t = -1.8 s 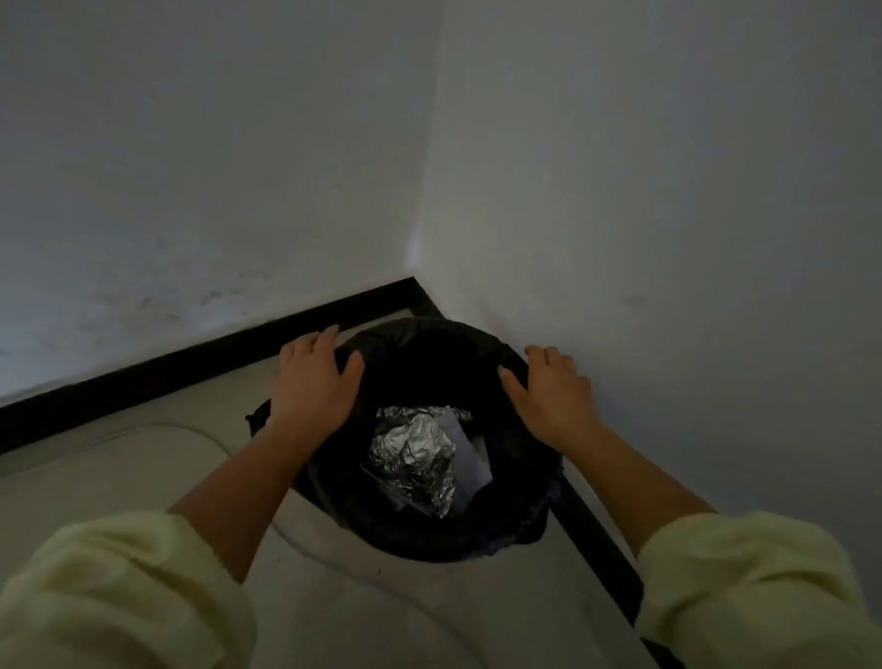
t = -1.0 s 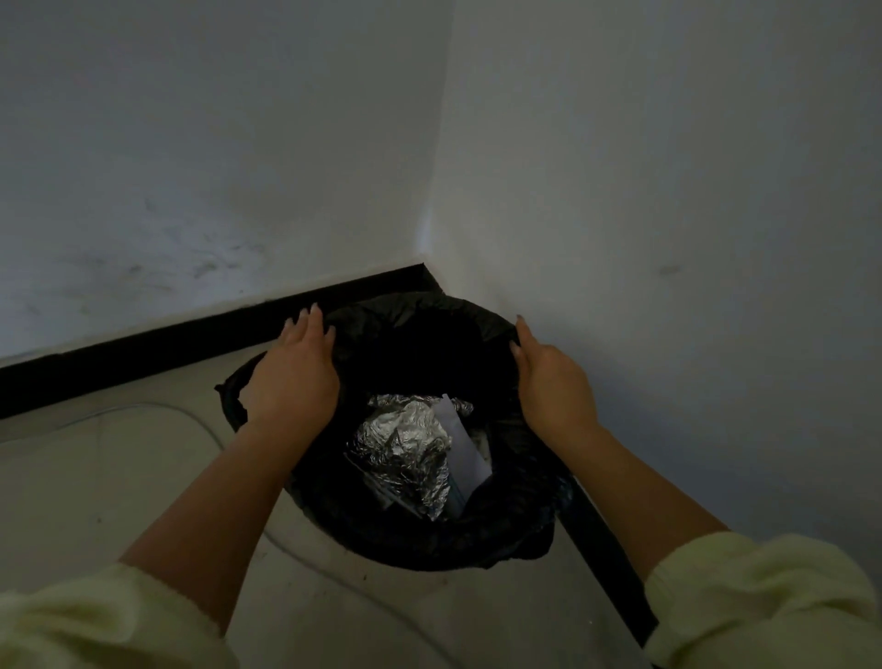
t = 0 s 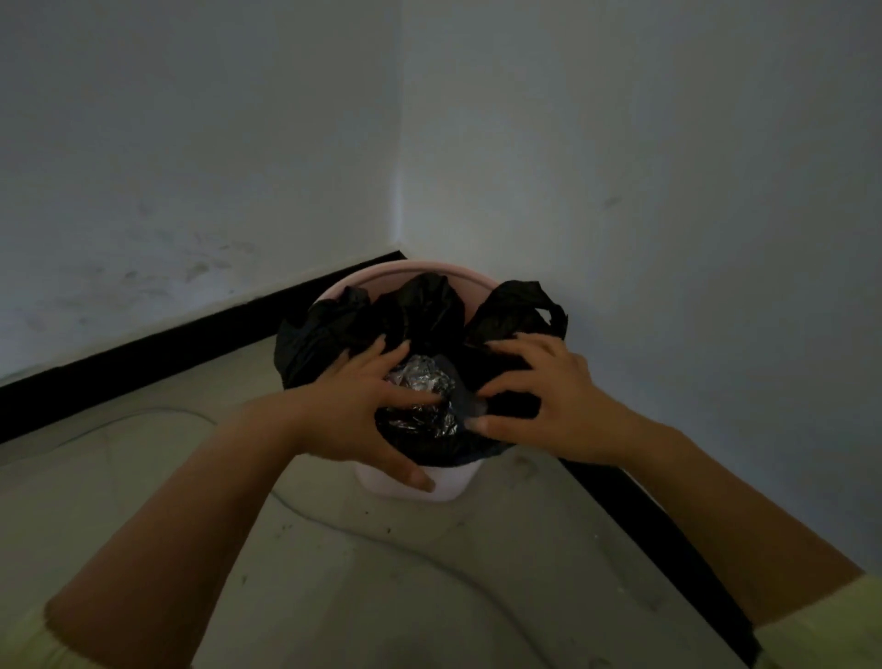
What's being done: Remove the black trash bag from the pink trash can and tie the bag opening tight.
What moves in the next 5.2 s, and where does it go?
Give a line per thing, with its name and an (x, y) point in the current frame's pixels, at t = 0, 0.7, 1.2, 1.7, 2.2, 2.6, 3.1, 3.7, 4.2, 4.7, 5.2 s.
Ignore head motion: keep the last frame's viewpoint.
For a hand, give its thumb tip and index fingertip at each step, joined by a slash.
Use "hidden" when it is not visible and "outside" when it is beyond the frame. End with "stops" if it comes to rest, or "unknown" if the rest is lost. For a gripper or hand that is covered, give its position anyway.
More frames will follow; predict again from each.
black trash bag with foil scraps: (427, 379) (424, 385) (427, 370) (428, 368) (430, 362) (432, 337) (146, 157) (84, 467) (72, 529) (101, 547) (89, 522)
left hand: (425, 479)/(447, 392) (424, 405)/(415, 420) (450, 401)/(414, 410) (343, 367)/(326, 275) (344, 356)/(353, 341) (369, 286)/(374, 279) outside outside outside (1, 559)/outside outside
right hand: (478, 429)/(471, 399) (471, 388)/(481, 402) (464, 387)/(489, 394) (500, 378)/(535, 311) (493, 342)/(499, 312) (505, 252)/(505, 279) outside/(227, 20) (147, 394)/(158, 398) (101, 383)/(134, 380) (162, 516)/(217, 475) (202, 371)/(217, 379)

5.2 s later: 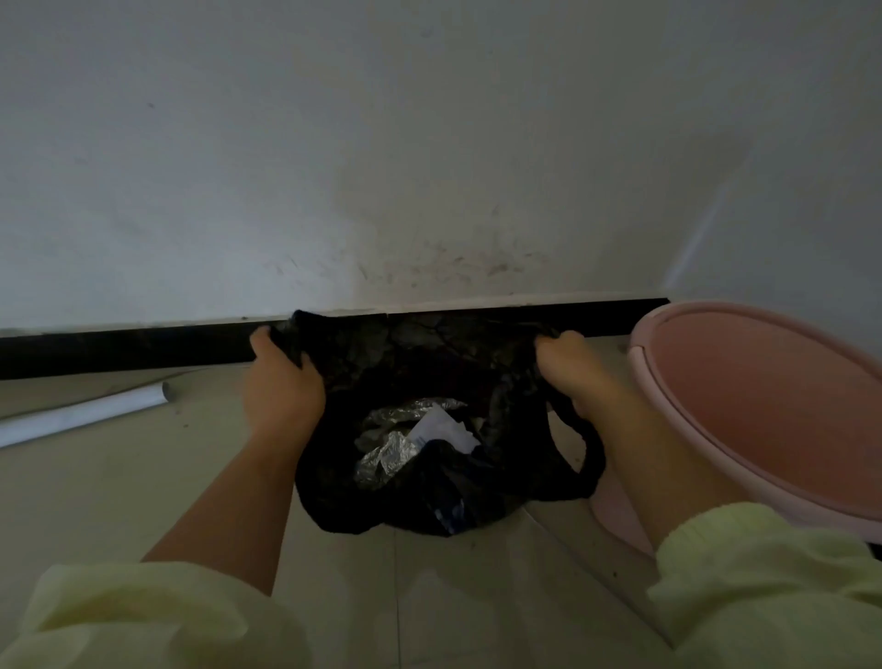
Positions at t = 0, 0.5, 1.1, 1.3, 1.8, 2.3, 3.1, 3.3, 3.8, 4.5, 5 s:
black trash bag with foil scraps: (430, 430) (429, 428) (442, 402) (443, 389) (450, 403) (454, 416) (459, 423) (458, 425) (452, 428) (441, 433) (438, 437)
left hand: (300, 353)/(262, 332) (353, 397)/(329, 368) (320, 369)/(327, 355) (327, 310)/(332, 303) (337, 213)/(329, 245) (441, 217)/(441, 177) (466, 295)/(469, 306) (469, 311)/(471, 316) (478, 282)/(486, 314) (453, 334)/(459, 305) (436, 348)/(446, 318)
right hand: (536, 345)/(532, 357) (457, 387)/(468, 361) (554, 338)/(563, 342) (557, 309)/(575, 311) (575, 220)/(559, 204) (532, 215)/(556, 214) (532, 230)/(503, 222) (514, 283)/(489, 257) (527, 266)/(525, 259) (518, 323)/(495, 303) (465, 362)/(475, 346)

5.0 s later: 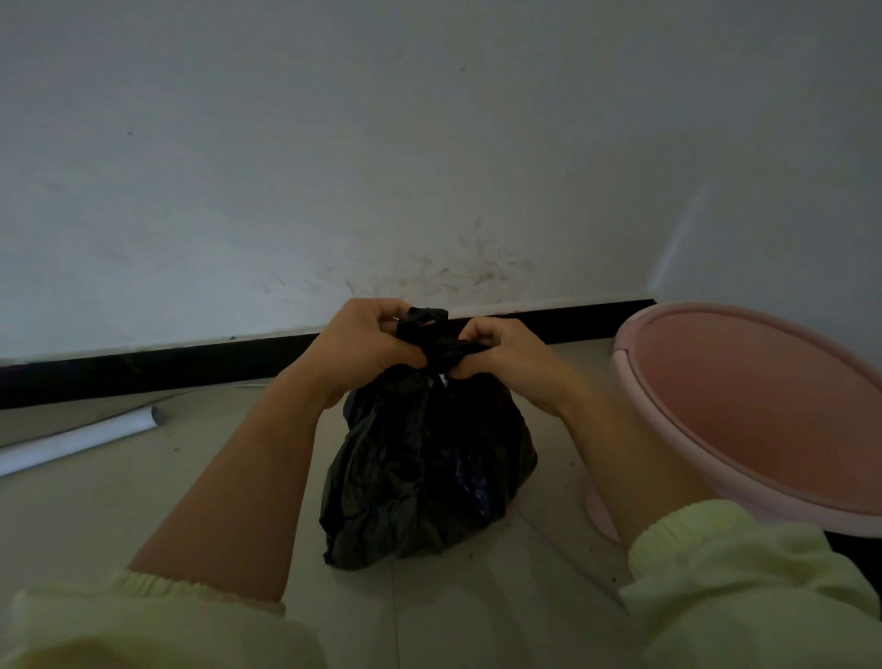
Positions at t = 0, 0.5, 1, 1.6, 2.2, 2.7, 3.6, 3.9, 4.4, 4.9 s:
black trash bag with foil scraps: (427, 452) (427, 457) (429, 456) (428, 448) (421, 456) (444, 438) (447, 458) (440, 455) (455, 450) outside
left hand: (421, 363)/(430, 332) (417, 350)/(423, 327) (416, 328)/(437, 333) (315, 319)/(343, 331) (367, 389)/(357, 389) (393, 397)/(381, 400) (391, 334)/(403, 348) (427, 346)/(438, 345) (422, 395)/(427, 394) (4, 69)/(76, 68)
right hand: (452, 375)/(461, 359) (444, 368)/(429, 365) (476, 304)/(454, 298) (477, 354)/(470, 346) (496, 418)/(492, 371) (508, 358)/(498, 382) (485, 315)/(487, 334) (430, 303)/(424, 309) (437, 287)/(436, 289) outside

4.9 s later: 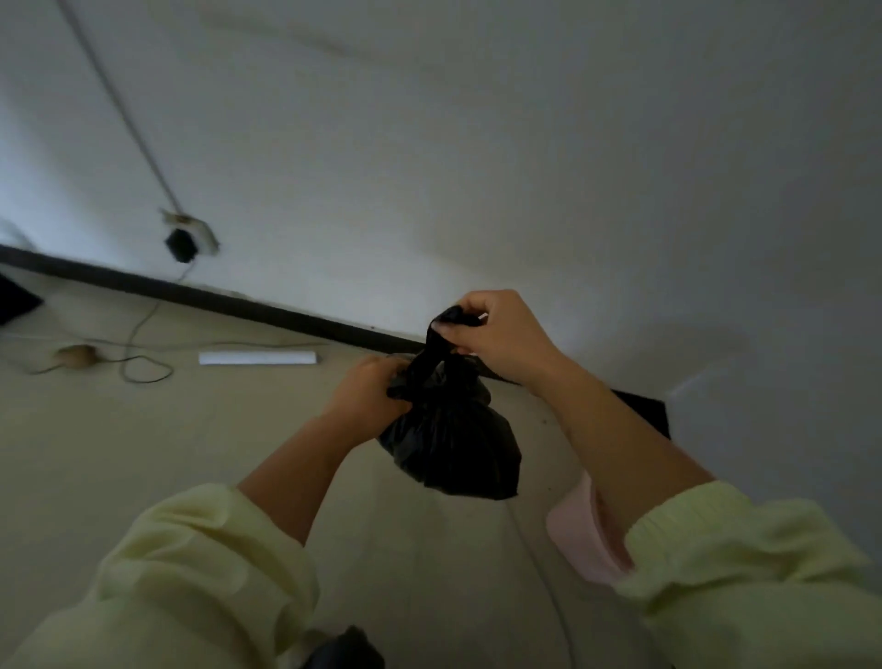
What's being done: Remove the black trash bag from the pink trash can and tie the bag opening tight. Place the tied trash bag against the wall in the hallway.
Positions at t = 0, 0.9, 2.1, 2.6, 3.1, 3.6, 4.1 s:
black trash bag with foil scraps: (452, 428) hidden hidden hidden outside outside outside
left hand: (408, 398)/(414, 368) outside unknown

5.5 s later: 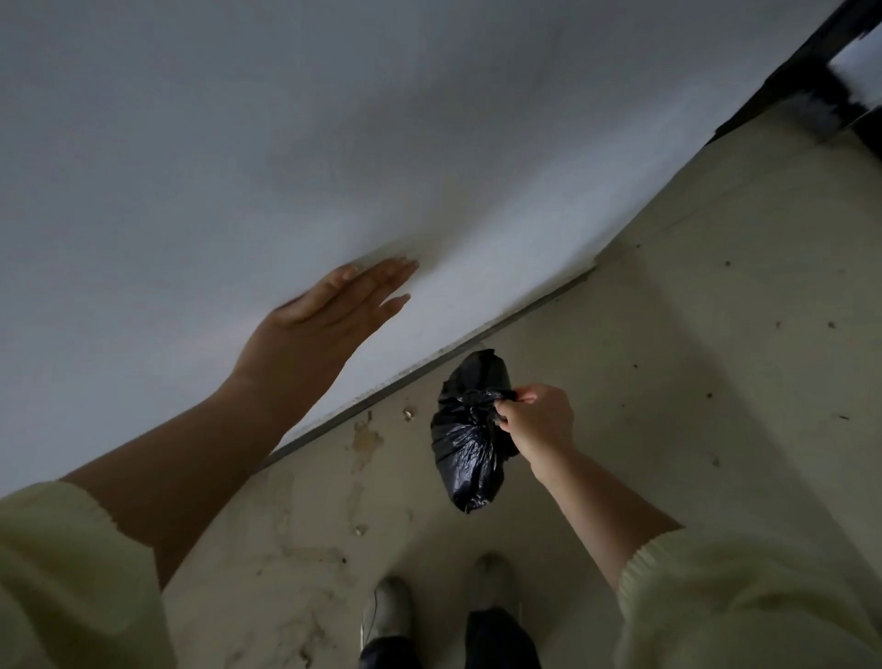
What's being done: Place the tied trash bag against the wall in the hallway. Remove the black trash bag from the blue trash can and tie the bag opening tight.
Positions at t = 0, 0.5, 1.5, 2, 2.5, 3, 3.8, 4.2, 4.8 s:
black trash bag with foil scraps: (471, 430) (445, 396) (368, 657) (368, 657) hidden hidden hidden hidden hidden
left hand: (345, 327)/(414, 296) (338, 333)/(407, 299) outside unknown
right hand: (498, 408)/(495, 403) (472, 387)/(473, 384) outside/(134, 639) unknown

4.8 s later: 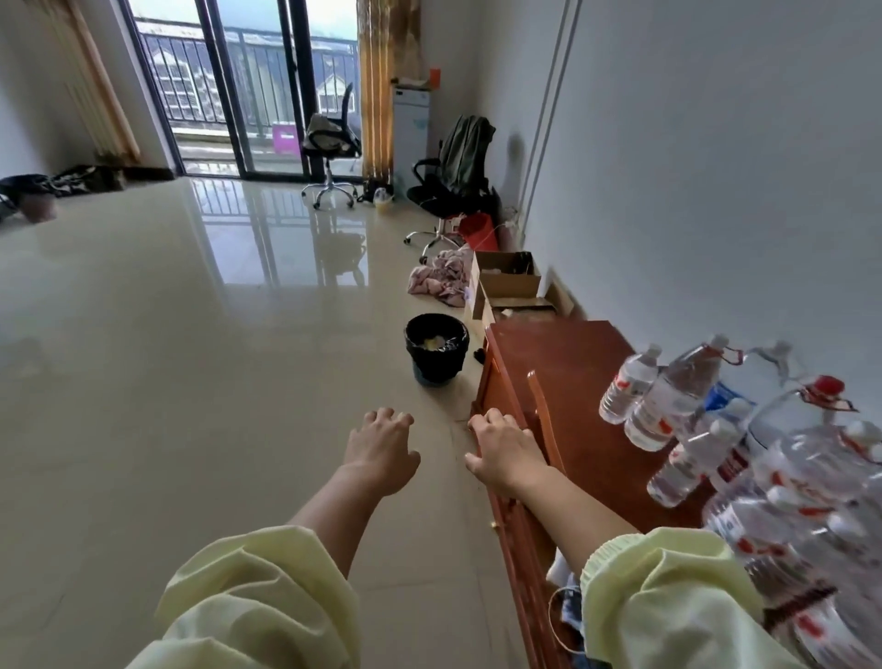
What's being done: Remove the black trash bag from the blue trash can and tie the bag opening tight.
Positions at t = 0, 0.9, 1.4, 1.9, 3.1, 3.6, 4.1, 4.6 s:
left hand: (414, 448)/(409, 414) (393, 250)/(397, 243) (404, 244)/(409, 244) (407, 304)/(414, 300) (425, 312)/(426, 314) (428, 310)/(428, 312) (430, 319)/(429, 324) (410, 338)/(426, 340)
right hand: (466, 451)/(473, 421) (414, 261)/(425, 256) (417, 258)/(426, 262) (427, 318)/(435, 320) (466, 341)/(474, 334) (450, 330)/(452, 338) (437, 332)/(436, 334) (435, 334)/(440, 340)

